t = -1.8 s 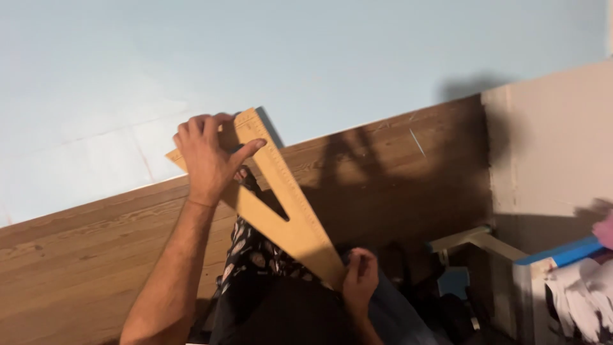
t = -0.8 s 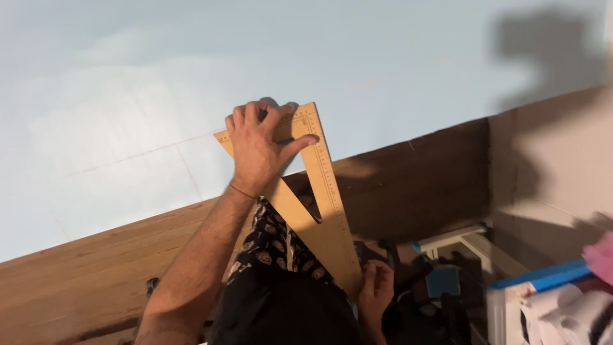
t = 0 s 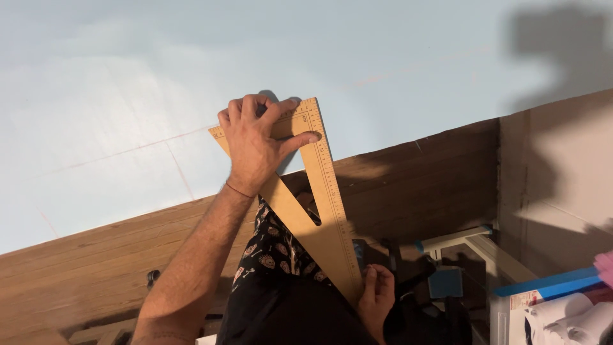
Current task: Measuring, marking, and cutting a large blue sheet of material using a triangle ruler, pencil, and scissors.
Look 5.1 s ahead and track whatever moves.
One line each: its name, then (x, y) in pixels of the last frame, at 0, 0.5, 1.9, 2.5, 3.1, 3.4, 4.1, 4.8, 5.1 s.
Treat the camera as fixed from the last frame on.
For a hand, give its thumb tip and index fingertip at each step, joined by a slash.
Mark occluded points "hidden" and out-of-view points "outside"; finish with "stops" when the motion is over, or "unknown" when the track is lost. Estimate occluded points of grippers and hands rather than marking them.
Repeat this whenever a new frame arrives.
wooden triangle ruler: (306, 186) (292, 183) (301, 213) (481, 157) (512, 133) (510, 132) (537, 117) (498, 144) (504, 166)
small red marking chalk: hidden (380, 201) hidden hidden hidden hidden (475, 62) hidden hidden
left hand: (318, 140)/(291, 102) (314, 140)/(289, 102) (290, 163)/(258, 126) (477, 108)/(449, 64) (487, 97)/(458, 59) (488, 97)/(461, 58) (478, 98)/(458, 63) (467, 102)/(440, 64) (452, 129)/(426, 92)
right hand: (373, 271)/(372, 267) (380, 205)/(383, 199) (370, 263)/(368, 260) (490, 235)/(486, 234) (489, 228)/(486, 226) (493, 226)/(490, 225) (482, 59)/(483, 53) (487, 218)/(480, 215) (491, 230)/(485, 225)

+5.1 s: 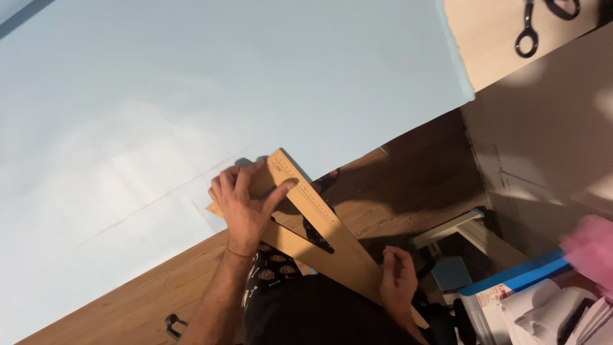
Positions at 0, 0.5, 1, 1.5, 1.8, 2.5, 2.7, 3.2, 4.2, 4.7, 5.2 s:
wooden triangle ruler: (308, 230) (383, 171) (357, 259) (164, 137) (157, 87) (171, 116) stops
black-handled scissors: (534, 19) (534, 19) (534, 19) (534, 19) (534, 19) (534, 19) outside outside (513, 132) (494, 136) (493, 126)
left hand: (294, 185)/(260, 159) (389, 119)/(356, 89) (275, 219)/(272, 233) (54, 221)/(105, 246) (60, 131)/(89, 170) (447, 116)/(435, 125) (446, 102)/(440, 116) (469, 99)/(459, 115) (471, 97)/(469, 108) (463, 101)/(461, 110) (469, 99)/(464, 109)
right hand: (390, 253)/(388, 248) (457, 217)/(455, 214) (467, 240)/(460, 237) (529, 21)/(531, 12) outside (533, 24)/outside (541, 43)/(552, 19) (529, 46)/(560, 10) (514, 150)/(506, 159) (492, 152)/(494, 170) (480, 135)/(490, 160)

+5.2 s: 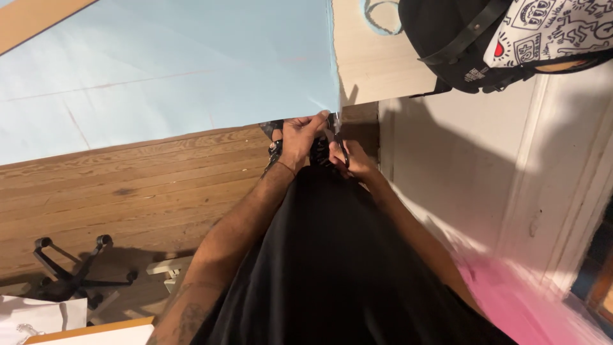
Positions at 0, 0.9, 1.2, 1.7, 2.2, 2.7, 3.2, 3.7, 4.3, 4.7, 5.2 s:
black-handled scissors: (339, 139) (339, 137) (337, 137) (338, 137) (339, 136) (338, 137) (336, 137) (335, 135) (337, 129) (336, 122) (336, 111)
right hand: (327, 142)/(332, 164) (326, 142)/(335, 163) (324, 143)/(335, 163) (325, 142)/(335, 163) (326, 142)/(334, 162) (324, 142)/(335, 162) (323, 147)/(333, 165) (323, 145)/(334, 167) (323, 138)/(335, 163) (320, 132)/(334, 159) (319, 123)/(334, 148)

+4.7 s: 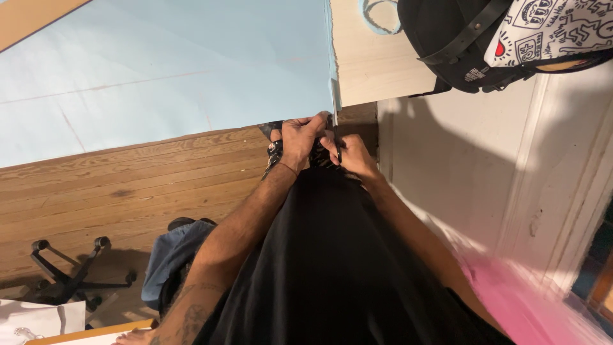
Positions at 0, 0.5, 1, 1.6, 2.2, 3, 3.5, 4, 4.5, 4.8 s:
black-handled scissors: (335, 125) (335, 114) (333, 112) (332, 103) (396, 107) (374, 29) stops
left hand: (326, 117)/(323, 122) (329, 113)/(326, 119) (328, 113)/(326, 118) (326, 114)/(323, 117) (334, 114)/(329, 131) (336, 61)/(327, 64) (364, 60)/(352, 50) (368, 67)/(356, 51) stops
right hand: (319, 136)/(334, 163) (318, 126)/(333, 152) (315, 122)/(331, 150) (316, 113)/(329, 140) (386, 133)/(403, 141) (379, 44)/(416, 32) (383, 42)/(419, 30) (382, 45)/(418, 28) (391, 46)/(421, 24) (389, 45)/(420, 26)

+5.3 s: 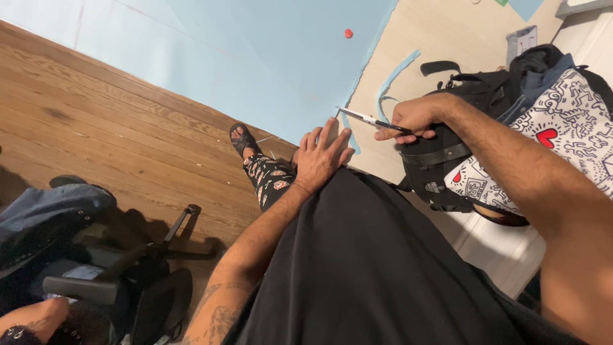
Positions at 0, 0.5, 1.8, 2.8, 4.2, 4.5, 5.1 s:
black-handled scissors: (372, 121) (374, 119) (367, 118) (357, 114) (351, 115) (351, 116) (345, 117)
left hand: (351, 147)/(349, 129) (346, 142)/(338, 129) (335, 119)/(332, 116) (334, 116)/(335, 117) stops
right hand: (375, 138)/(404, 141) (377, 138)/(405, 141) (371, 139)/(400, 139) (357, 131)/(386, 136) (353, 136)/(382, 139) (352, 139)/(380, 140) (347, 141)/(373, 143)

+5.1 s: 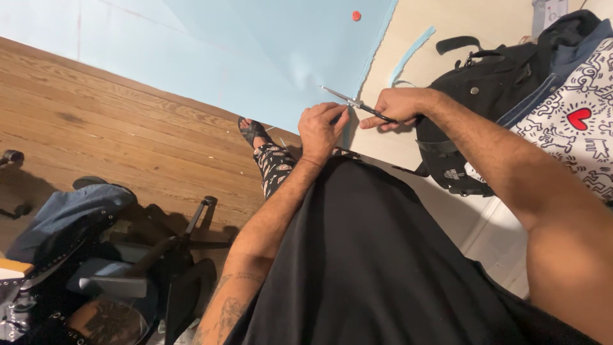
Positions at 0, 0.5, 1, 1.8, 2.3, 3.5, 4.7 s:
black-handled scissors: (357, 104) (355, 103) (354, 104) (334, 97) (320, 91) (284, 76) (239, 57)
left hand: (347, 109)/(346, 109) (332, 125)/(338, 110) (330, 142)/(344, 119) (328, 144)/(342, 119) (327, 145)/(339, 120) (323, 143)/(335, 118) (320, 140)/(334, 117)
right hand: (361, 129)/(388, 129) (357, 128)/(385, 129) (355, 131)/(382, 132) (344, 124)/(361, 127) (330, 115)/(349, 117) (296, 104)/(318, 104) (239, 87)/(273, 87)

